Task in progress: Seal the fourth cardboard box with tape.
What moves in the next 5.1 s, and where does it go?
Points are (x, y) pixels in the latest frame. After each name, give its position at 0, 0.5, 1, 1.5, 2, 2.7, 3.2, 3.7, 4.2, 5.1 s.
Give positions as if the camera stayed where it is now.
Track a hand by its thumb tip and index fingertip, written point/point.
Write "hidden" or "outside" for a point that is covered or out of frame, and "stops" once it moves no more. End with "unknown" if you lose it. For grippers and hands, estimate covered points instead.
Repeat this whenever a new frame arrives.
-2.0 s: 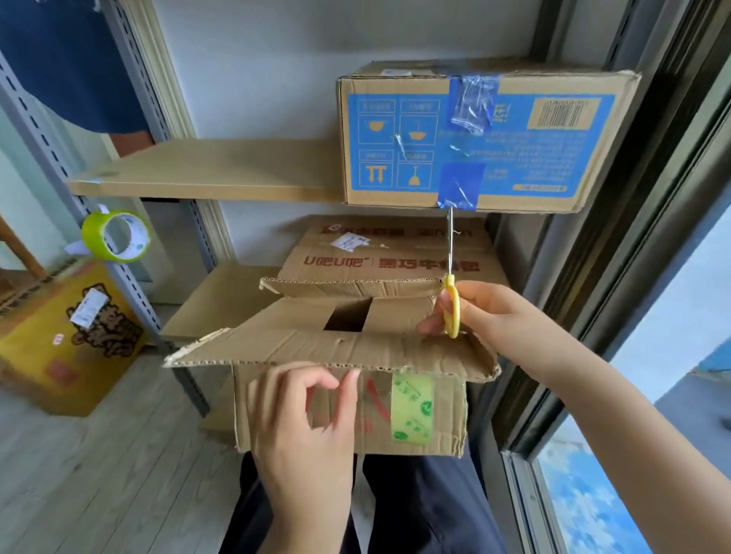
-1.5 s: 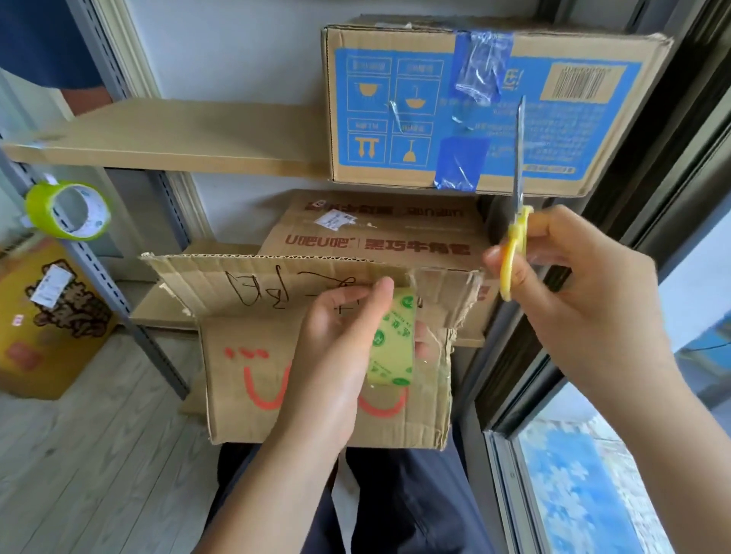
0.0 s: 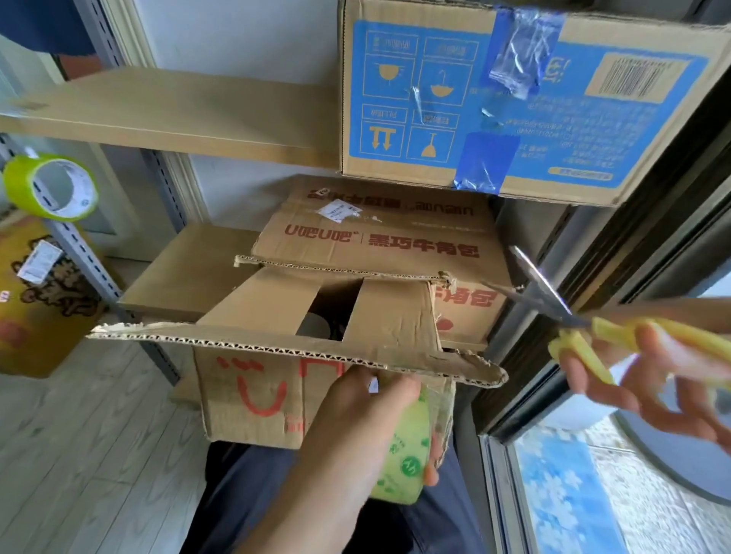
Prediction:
cardboard box with red smiley print and black handwriting: hidden hidden hidden (321, 359) (235, 262) (235, 262) (235, 262) (235, 262) (235, 262) (316, 356)
yellow-handled scissors: hidden hidden hidden (439, 334) (227, 70) (273, 96) (296, 109) stops
clear tape roll with green printed core: hidden hidden hidden (360, 379) (116, 136) (137, 128) (141, 130) (166, 189) (199, 184) (202, 187)

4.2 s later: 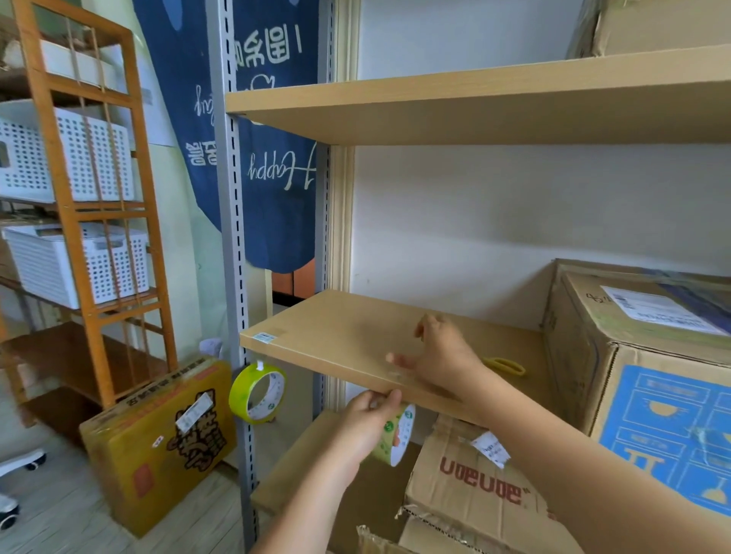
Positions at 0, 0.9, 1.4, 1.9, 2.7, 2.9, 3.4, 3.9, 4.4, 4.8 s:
cardboard box with red smiley print and black handwriting: (417, 539) outside outside outside outside outside outside outside outside outside
left hand: (396, 384)/(396, 398) outside outside outside outside outside outside/(415, 532) outside outside outside
right hand: (389, 359)/(419, 334) outside outside outside outside outside outside outside outside outside

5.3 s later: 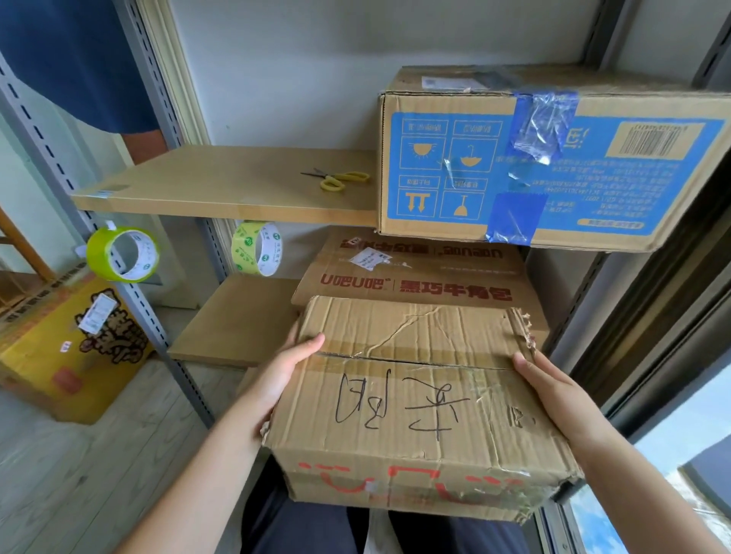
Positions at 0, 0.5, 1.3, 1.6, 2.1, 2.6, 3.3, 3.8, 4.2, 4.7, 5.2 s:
cardboard box with red smiley print and black handwriting: (417, 406) (407, 400) (389, 391) (396, 387) (395, 401) (395, 401) (395, 401) (395, 401) (395, 401) (404, 377) (399, 389)
clear tape roll with green printed core: (257, 248) (257, 248) (257, 248) (257, 248) (257, 248) (248, 254) (363, 318) (459, 412) (441, 346) (414, 320) (402, 327)
left hand: (331, 336)/(316, 317) (316, 328)/(312, 313) (286, 323)/(293, 296) (299, 318)/(308, 296) (209, 302)/(215, 301) (253, 215)/(261, 223) (376, 275)/(382, 283) (470, 373)/(484, 389) (487, 310)/(464, 338) (459, 308)/(423, 308) (451, 321)/(423, 320)
right hand: (511, 355)/(503, 341) (497, 342)/(502, 332) (495, 347)/(492, 322) (489, 340)/(493, 315) (408, 293)/(408, 285) (275, 213)/(282, 238) (371, 260)/(367, 278) (464, 300)/(453, 315) (533, 300)/(519, 309) (523, 347)/(501, 353) (512, 379)/(509, 374)

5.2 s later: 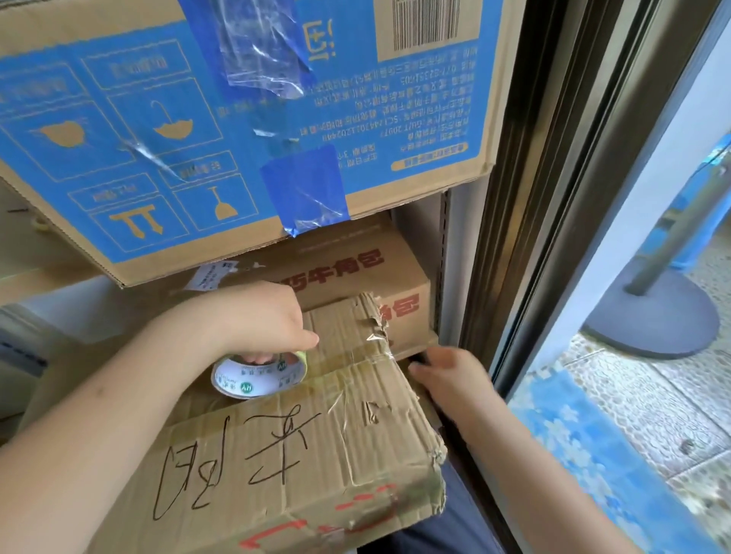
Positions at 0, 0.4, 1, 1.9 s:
cardboard box with red smiley print and black handwriting: (286, 445) (272, 452) (287, 457) (297, 446)
clear tape roll with green printed core: (259, 368) (272, 344) (185, 393) (85, 434)
left hand: (316, 332)/(277, 353) (319, 282)/(284, 322) (206, 382)/(207, 392) (98, 401)/(49, 437)
right hand: (411, 359)/(407, 352) (329, 311)/(321, 299) (318, 340)/(320, 302) (208, 391)/(217, 342)

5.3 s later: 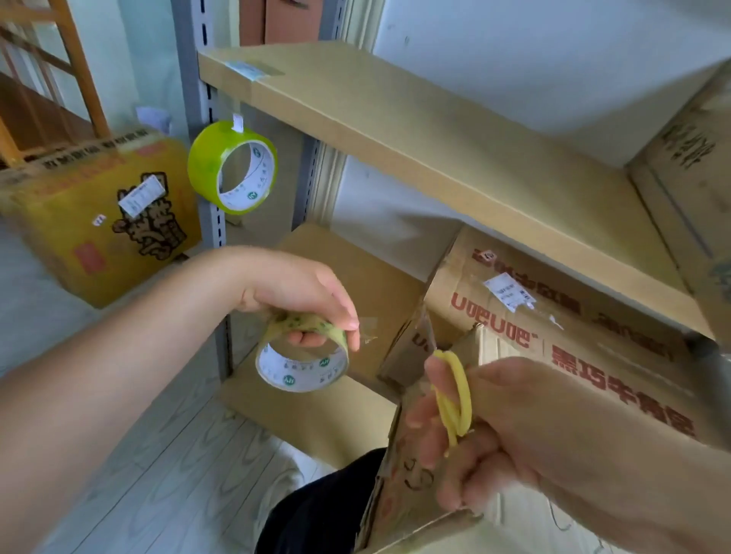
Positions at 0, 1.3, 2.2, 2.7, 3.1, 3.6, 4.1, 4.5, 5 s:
cardboard box with red smiley print and black handwriting: (457, 480) (457, 480) (457, 480) (490, 492) (528, 528) (539, 533) outside stops
yellow-handled scissors: hidden (570, 184) (570, 184) (570, 184) (570, 184) (570, 184) (570, 184) (542, 154) (617, 292)
clear tape roll with green printed core: hidden (495, 433) outside outside outside outside outside stops

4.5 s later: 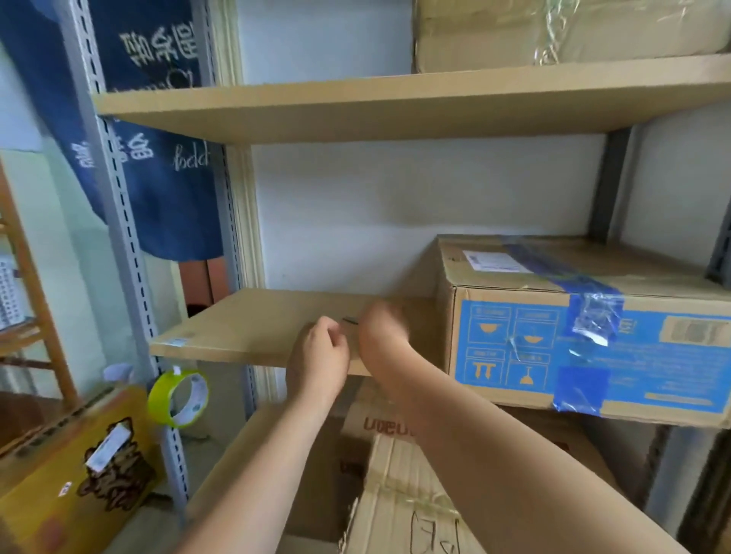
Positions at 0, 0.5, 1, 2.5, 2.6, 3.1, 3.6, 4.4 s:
yellow-handled scissors: (352, 321) (364, 389) (516, 530) (413, 416) (350, 369) hidden hidden (378, 366)
clear tape roll with green printed core: outside outside outside (352, 465) (321, 419) (290, 396) (305, 410) (330, 427)
left hand: (334, 335)/(343, 334) (371, 478)/(391, 480) outside (363, 405)/(372, 417) (325, 364)/(333, 365) (303, 378)/(309, 361) (318, 379)/(317, 380) (534, 550)/(537, 540)
right hand: (367, 324)/(368, 324) (382, 411)/(410, 412) outside (435, 444)/(458, 464) (369, 383)/(372, 388) (282, 355)/(294, 348) (325, 344)/(313, 351) (540, 501)/(522, 492)

